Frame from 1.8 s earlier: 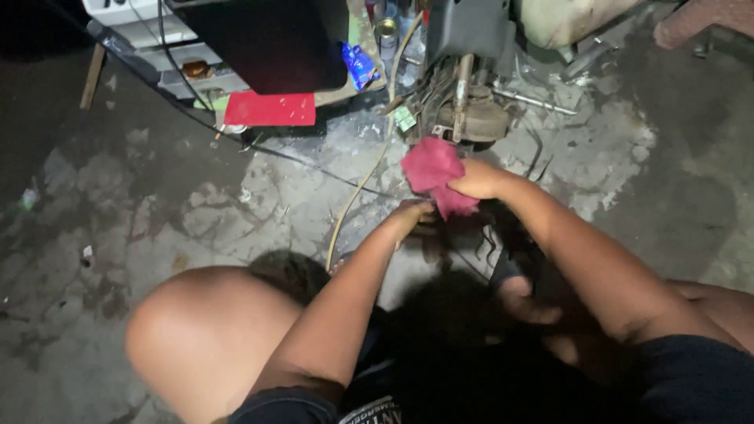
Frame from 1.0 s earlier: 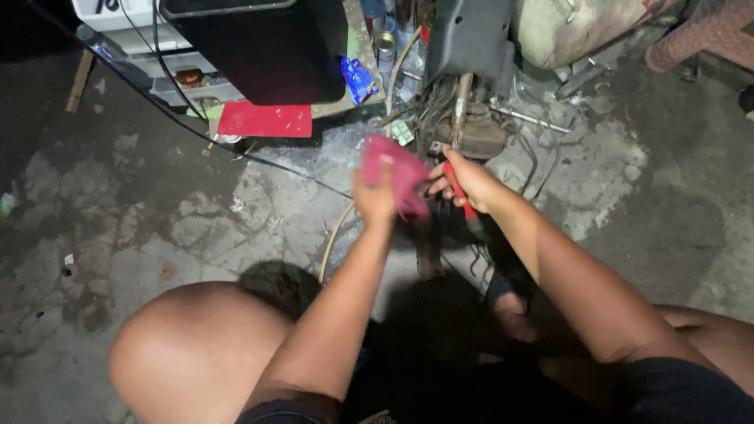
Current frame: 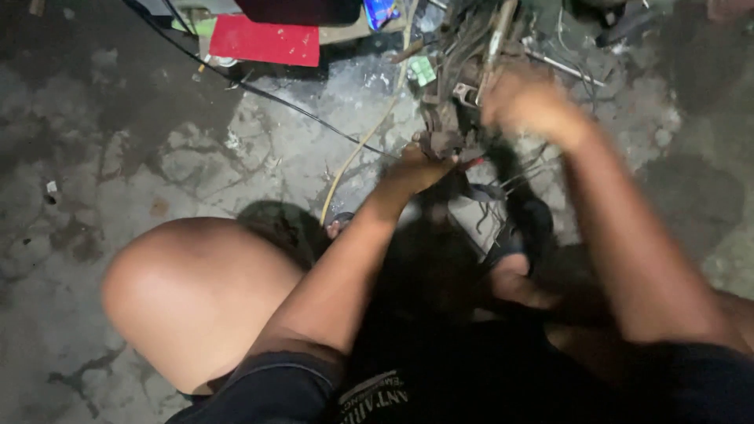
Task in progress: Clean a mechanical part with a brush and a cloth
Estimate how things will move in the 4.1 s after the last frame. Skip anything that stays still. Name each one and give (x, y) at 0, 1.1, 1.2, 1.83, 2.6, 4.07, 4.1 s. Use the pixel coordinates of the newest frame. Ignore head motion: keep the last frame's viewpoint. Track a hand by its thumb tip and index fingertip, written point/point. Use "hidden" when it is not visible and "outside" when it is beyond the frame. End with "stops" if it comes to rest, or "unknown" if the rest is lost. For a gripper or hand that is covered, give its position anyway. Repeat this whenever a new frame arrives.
red-handled brush: (474, 163) (463, 149) (461, 130) (467, 138) (471, 127) (473, 139) (472, 139)
left hand: (456, 156)/(430, 149) (438, 211)/(430, 217) (436, 209)/(428, 216) (450, 192)/(434, 191) (447, 189)/(423, 185) (451, 187)/(411, 174) (452, 187)/(411, 175)
right hand: (495, 84)/(499, 89) (455, 141)/(457, 157) (454, 132)/(454, 136) (463, 130)/(467, 136) (459, 124)/(457, 117) (468, 127)/(456, 133) (467, 129)/(453, 139)

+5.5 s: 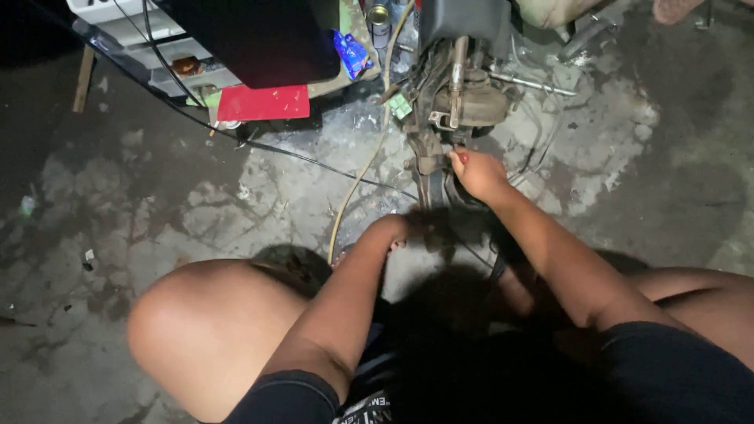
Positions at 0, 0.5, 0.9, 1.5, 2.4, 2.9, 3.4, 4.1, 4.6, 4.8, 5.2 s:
red-handled brush: (458, 158) (461, 152) (448, 160) (477, 115) (691, 20) (501, 73) (499, 76) (485, 95) (487, 99) (487, 111) (485, 116)
left hand: (430, 225)/(414, 223) (434, 222)/(411, 225) (434, 233)/(407, 230) (442, 205)/(411, 203) (436, 140)/(427, 145) (453, 126)/(438, 133) (451, 135)/(434, 116) (457, 148)/(433, 136) (459, 156)/(432, 138) (462, 155)/(434, 137) (449, 157)/(431, 137)
right hand: (451, 151)/(453, 158) (458, 146)/(452, 161) (447, 152)/(439, 169) (460, 128)/(490, 150) (658, 55)/(729, 62) (494, 78)/(499, 85) (490, 86)/(481, 82) (479, 103)/(469, 100) (488, 105)/(472, 97) (485, 112)/(475, 111) (483, 116)/(477, 118)

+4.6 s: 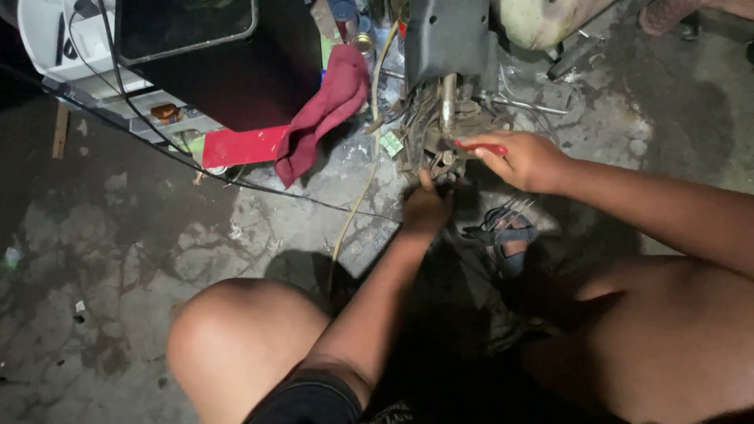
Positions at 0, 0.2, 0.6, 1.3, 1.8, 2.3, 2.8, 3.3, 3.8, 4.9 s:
red cloth rag: (323, 113) (323, 113) (323, 113) (323, 113) (323, 113) (323, 113) (323, 113) (323, 113) (323, 113) (340, 87)
red-handled brush: (477, 147) (478, 156) (476, 160) (477, 132) (477, 139) (474, 148) (482, 158) (468, 175) (475, 177) (482, 183)
left hand: (452, 193)/(423, 174) (455, 192)/(425, 173) (442, 192)/(422, 173) (446, 192)/(433, 180) (449, 198)/(430, 176) (446, 182)/(437, 187) (454, 183)/(439, 181) (450, 180)/(442, 187) (445, 170)/(430, 180) (329, 101)/(302, 84)
right hand: (479, 154)/(462, 145) (476, 159)/(466, 155) (474, 162)/(468, 161) (476, 140)/(466, 135) (476, 142)/(460, 136) (476, 151)/(469, 156) (479, 152)/(473, 155) (466, 180)/(455, 173) (475, 184)/(459, 176) (483, 186)/(463, 179)

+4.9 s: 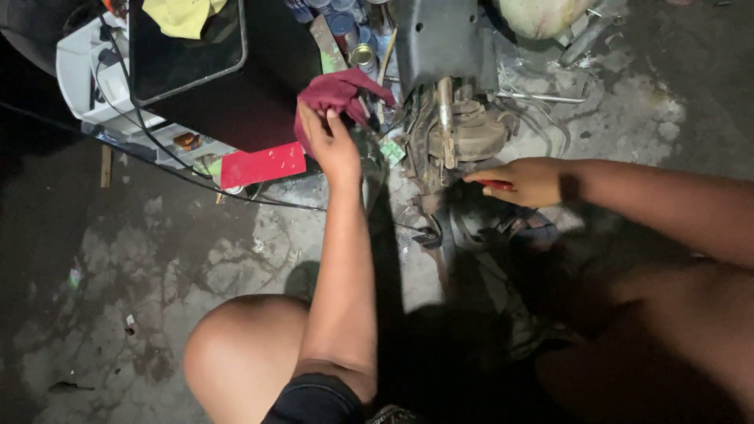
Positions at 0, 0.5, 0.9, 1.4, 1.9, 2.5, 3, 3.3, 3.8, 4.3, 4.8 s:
red cloth rag: (337, 100) (422, 89) (480, 111) (251, 41) (200, 16) (204, 51) stops
red-handled brush: (488, 184) (496, 123) (520, 158) (495, 127) (492, 140) (481, 112) (489, 142) (482, 134) (482, 140) (476, 141) (477, 136)
left hand: (329, 114)/(302, 101) (417, 104)/(420, 68) (426, 105)/(424, 107) (271, 62)/(294, 71) (255, 39)/(171, 15) (470, 191)/(423, 169) (468, 164)/(438, 159) (463, 168)/(436, 166) (459, 170)/(444, 175) (458, 178)/(443, 181) (458, 177)/(449, 182)
right hand: (488, 187)/(469, 180) (477, 143)/(476, 97) (484, 119)/(481, 125) (477, 144)/(472, 118) (482, 155)/(463, 142) (470, 119)/(460, 117) (479, 146)/(465, 138) (482, 139)/(464, 125) (470, 143)/(464, 138) (474, 145)/(458, 136) (473, 142)/(465, 135)

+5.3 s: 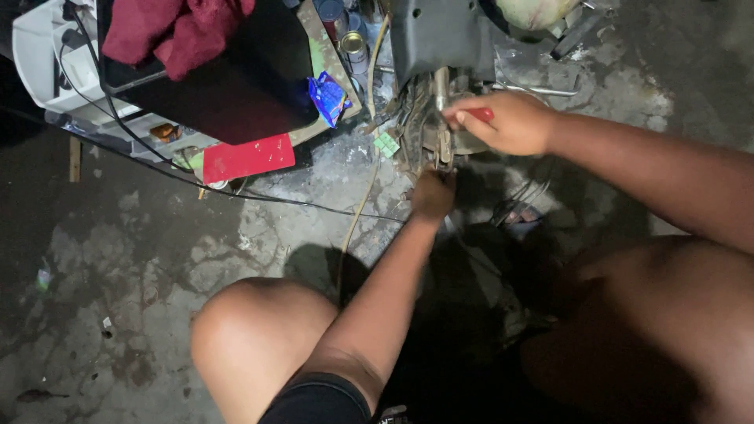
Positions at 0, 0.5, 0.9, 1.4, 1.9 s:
red-handled brush: (470, 114) (464, 123) (463, 107) (475, 127) (498, 132)
left hand: (449, 172)/(443, 176) (454, 172)/(445, 178) (458, 170)/(449, 183) (455, 152)/(428, 157) (455, 151)/(440, 157)
right hand: (460, 123)/(452, 121) (452, 129)/(450, 129) (456, 122)/(441, 113) (476, 131)/(456, 125) (492, 129)/(483, 132)

